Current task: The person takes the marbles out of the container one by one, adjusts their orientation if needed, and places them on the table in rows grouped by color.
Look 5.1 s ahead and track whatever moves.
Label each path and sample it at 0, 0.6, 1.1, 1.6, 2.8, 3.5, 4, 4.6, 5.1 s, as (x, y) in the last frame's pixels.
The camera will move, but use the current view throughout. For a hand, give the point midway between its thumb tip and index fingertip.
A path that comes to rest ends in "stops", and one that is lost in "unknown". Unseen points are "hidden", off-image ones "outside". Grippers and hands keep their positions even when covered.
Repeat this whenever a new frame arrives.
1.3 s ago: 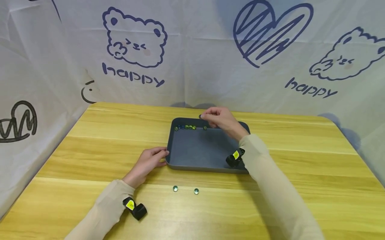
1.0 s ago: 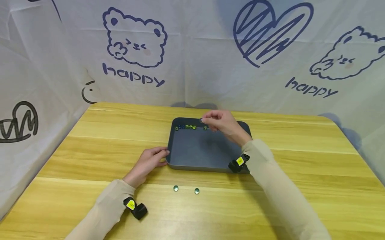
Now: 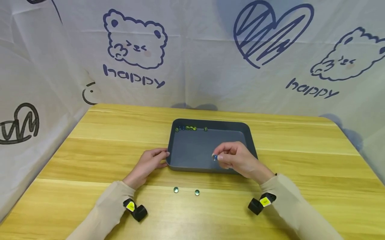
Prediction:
blue glass marble: (215, 158) (222, 171) (222, 181) (221, 188) (217, 192) stops
right hand: (214, 155) (220, 168) (221, 178) (219, 184) (214, 190) stops

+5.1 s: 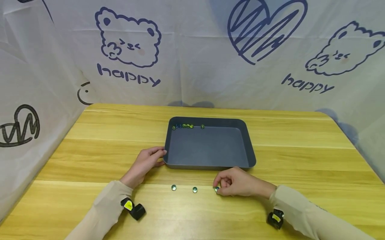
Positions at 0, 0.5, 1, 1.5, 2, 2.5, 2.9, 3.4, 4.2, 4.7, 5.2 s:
right hand: (213, 187) (212, 188) (213, 186) (215, 177) (215, 160) (211, 137) (202, 125) (198, 119) (183, 118) (179, 121) (178, 123)

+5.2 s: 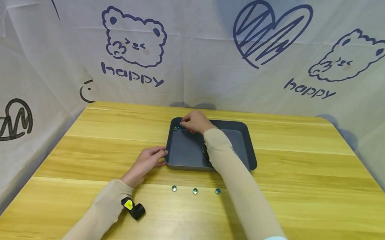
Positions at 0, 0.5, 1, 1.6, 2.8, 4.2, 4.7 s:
blue glass marble: (182, 127) (181, 127) (180, 127) (185, 116) (205, 131) (236, 168) (241, 182)
right hand: (180, 123) (181, 126) (179, 126) (185, 118) (202, 131) (231, 167) (236, 180)

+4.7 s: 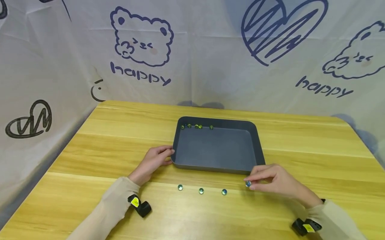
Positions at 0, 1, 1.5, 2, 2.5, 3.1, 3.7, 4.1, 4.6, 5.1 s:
blue glass marble: (248, 183) (250, 192) stops
right hand: (243, 181) (246, 189) stops

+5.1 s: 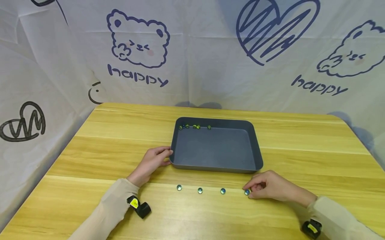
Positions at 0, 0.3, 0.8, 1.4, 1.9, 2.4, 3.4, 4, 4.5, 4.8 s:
right hand: (242, 189) (242, 189) (242, 189) (242, 189) (242, 188) (242, 187) (252, 159) (231, 125) (212, 115) (202, 116)

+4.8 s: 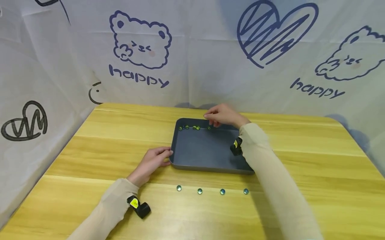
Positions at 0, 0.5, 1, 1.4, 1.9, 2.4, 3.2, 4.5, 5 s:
blue glass marble: (183, 127) (183, 127) (183, 127) (185, 125) (187, 123) (190, 122) (207, 137) (258, 175) (265, 188)
right hand: (203, 117) (187, 124) (185, 128) (183, 128) (182, 126) (188, 122) (206, 138) (254, 173) (260, 185)

